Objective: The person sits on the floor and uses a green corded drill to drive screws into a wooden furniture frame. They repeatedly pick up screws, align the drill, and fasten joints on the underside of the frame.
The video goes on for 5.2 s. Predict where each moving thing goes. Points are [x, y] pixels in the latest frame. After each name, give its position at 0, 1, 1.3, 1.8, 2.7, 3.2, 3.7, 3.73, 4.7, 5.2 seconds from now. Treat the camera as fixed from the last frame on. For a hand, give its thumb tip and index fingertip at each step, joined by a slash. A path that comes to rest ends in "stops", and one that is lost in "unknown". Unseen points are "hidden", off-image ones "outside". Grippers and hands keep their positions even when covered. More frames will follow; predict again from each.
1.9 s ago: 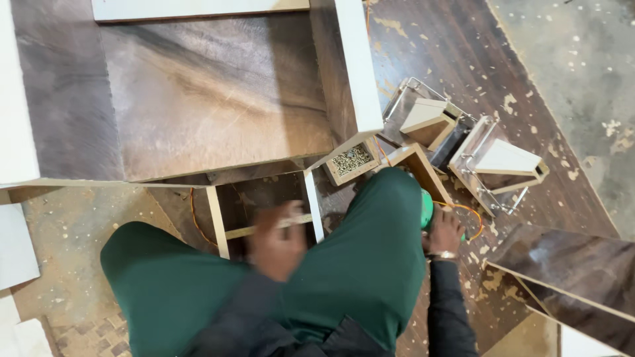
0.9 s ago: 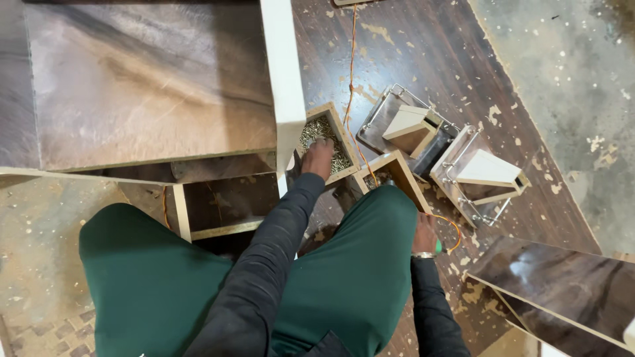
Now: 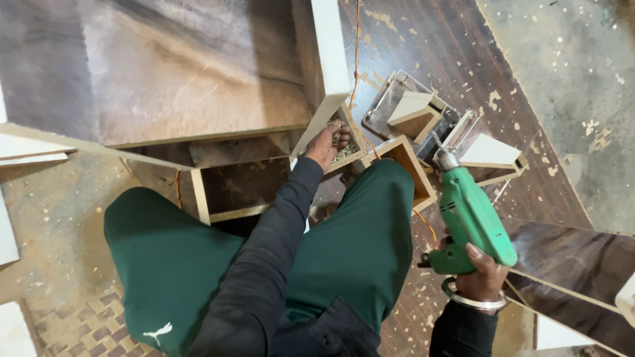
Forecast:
green corded drill: [472, 218] [321, 231] [318, 232] [316, 220] [290, 181] [279, 182] [273, 182] [272, 182] [263, 187] [263, 187]
handful of screws: [337, 138] [249, 189] [243, 190] [240, 190] [206, 198] [216, 197] [211, 203] [210, 204] [216, 219] [192, 214]
left hand: [339, 122]/[346, 125] [238, 176]/[249, 177] [236, 178]/[246, 176] [234, 181]/[243, 178] [213, 185]/[223, 190] [205, 196]/[217, 190] [202, 199]/[212, 193] [201, 199]/[211, 194] [198, 205]/[211, 202] [175, 206]/[187, 200]
right hand: [472, 247]/[473, 213] [330, 260]/[327, 226] [333, 256]/[328, 222] [334, 235]/[329, 216] [279, 201]/[326, 160] [270, 201]/[311, 156] [266, 203]/[305, 156] [265, 203]/[304, 157] [284, 180]/[300, 155] [329, 145]/[339, 126]

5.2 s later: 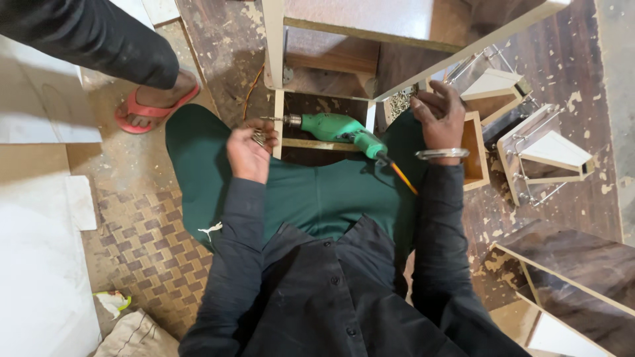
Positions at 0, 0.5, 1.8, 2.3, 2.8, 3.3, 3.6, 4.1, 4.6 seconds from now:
left hand: [246, 126]/[258, 123] [246, 64]/[258, 65] [281, 91]/[277, 83] [281, 91]/[276, 79] [287, 87]/[282, 75] [288, 87]/[283, 75] [281, 94]/[260, 96] [263, 97]/[239, 103] [266, 97]/[247, 102]
right hand: [413, 102]/[426, 85] [374, 96]/[384, 88] [374, 102]/[386, 82] [373, 101]/[387, 86] [378, 98]/[395, 87] [380, 101]/[400, 95] [382, 100]/[390, 96] [366, 102]/[369, 94] [374, 104]/[380, 104]

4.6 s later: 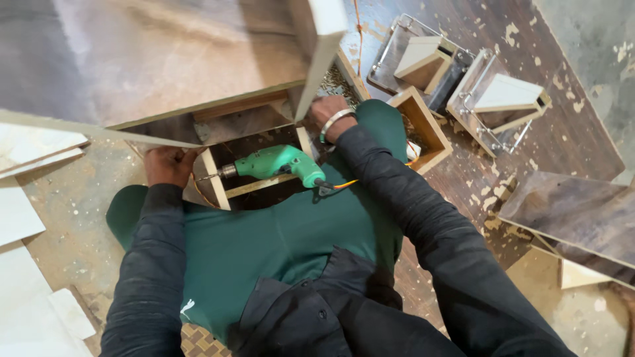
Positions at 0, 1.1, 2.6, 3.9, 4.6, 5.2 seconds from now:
left hand: [201, 148]/[185, 160] [216, 131]/[212, 124] [207, 140]/[203, 135] [208, 136]/[200, 129] [191, 160]/[186, 155] [208, 165]/[208, 166]
right hand: [309, 113]/[315, 112] [304, 112]/[312, 86] [305, 115]/[314, 104] [301, 117]/[307, 88] [300, 152]/[317, 145] [301, 162]/[309, 128]

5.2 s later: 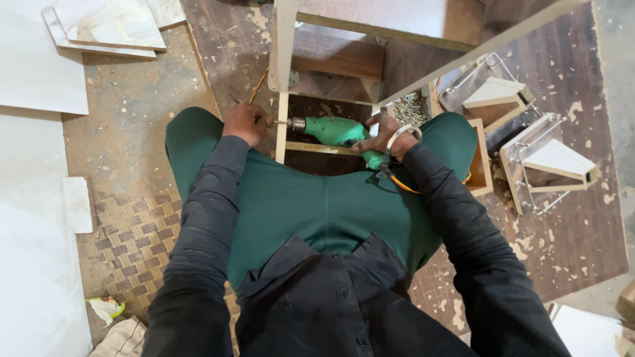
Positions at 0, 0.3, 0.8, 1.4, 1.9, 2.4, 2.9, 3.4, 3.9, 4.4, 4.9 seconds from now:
green corded drill: [338, 131] [355, 133] [382, 162] [363, 109] [354, 106] [343, 96] [334, 89] [328, 78] [329, 79] [330, 93] [333, 104]
handful of screws: [264, 120] [244, 127] [299, 129] hidden hidden hidden hidden hidden hidden hidden hidden
left hand: [269, 119]/[267, 120] [262, 122]/[265, 127] [292, 117]/[303, 119] [284, 97]/[278, 61] [290, 93]/[285, 63] [290, 93]/[287, 65] [289, 94]/[287, 65] [292, 94]/[287, 66] [290, 98]/[287, 71] [291, 105]/[290, 77] [292, 115]/[288, 85]
right hand: [355, 150]/[370, 123] [366, 169]/[385, 123] [386, 177]/[395, 139] [355, 129]/[374, 92] [347, 126]/[364, 86] [335, 117]/[346, 71] [330, 112]/[335, 80] [330, 104]/[334, 58] [330, 104]/[333, 54] [333, 109]/[328, 75] [337, 114]/[341, 96]

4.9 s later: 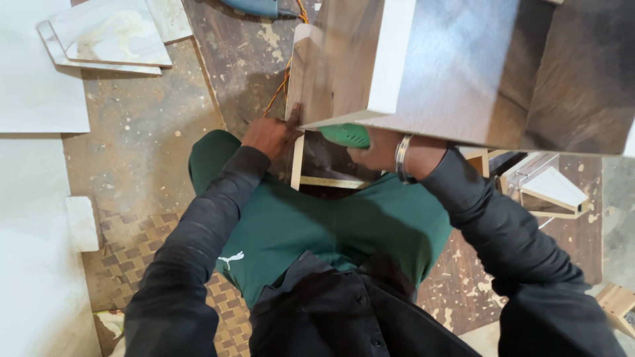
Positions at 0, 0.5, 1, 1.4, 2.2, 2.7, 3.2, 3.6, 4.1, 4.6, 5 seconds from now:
green corded drill: [346, 135] [341, 142] [339, 126] [343, 131] [417, 223] [426, 231] [425, 234] [446, 239] [458, 250] [461, 248] [464, 247]
handful of screws: hidden hidden hidden hidden [337, 160] [352, 165] [353, 169] [376, 171] hidden hidden hidden
left hand: [300, 135]/[297, 105] [290, 140]/[295, 107] [288, 136]/[292, 99] [276, 126]/[275, 124] [338, 148]/[344, 142] [351, 152]/[358, 150] [351, 151]/[359, 154] [372, 155]/[380, 156] [394, 139]/[370, 127] [385, 133]/[374, 121] [386, 133]/[372, 120]
right hand: [351, 150]/[355, 129] [350, 152]/[361, 138] [348, 145]/[336, 120] [349, 159]/[342, 108] [408, 244]/[434, 208] [413, 251]/[447, 217] [411, 255]/[447, 223] [439, 260]/[463, 230] [462, 272]/[456, 244] [466, 270]/[460, 242] [468, 271]/[461, 244]

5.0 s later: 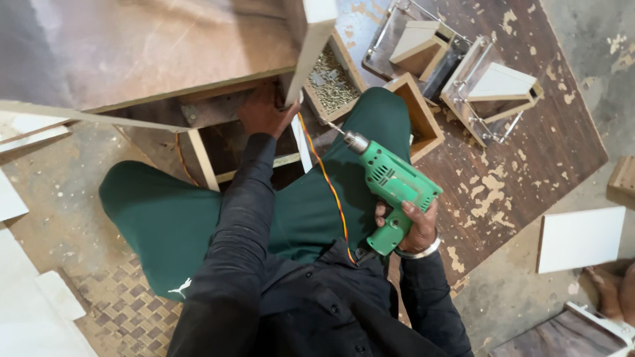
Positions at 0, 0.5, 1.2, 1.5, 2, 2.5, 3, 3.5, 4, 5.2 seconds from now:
green corded drill: [397, 179] [399, 181] [372, 178] [351, 166] [352, 172] [352, 171] [335, 170] [336, 177] [342, 173] [365, 171]
left hand: [298, 99]/[278, 92] [302, 101]/[272, 78] [310, 108]/[285, 86] [311, 108]/[288, 86] [309, 103]/[281, 76] [278, 109]/[285, 111] [271, 115]/[279, 118] [260, 111]/[274, 118] [263, 105]/[279, 109] [304, 100]/[276, 86]
right hand: [405, 202]/[397, 178] [406, 203]/[398, 178] [367, 198]/[387, 165] [341, 186]/[368, 154] [344, 192]/[369, 161] [347, 191]/[366, 157] [329, 193]/[349, 156] [330, 199]/[349, 160] [336, 193]/[355, 155] [357, 193]/[379, 160]

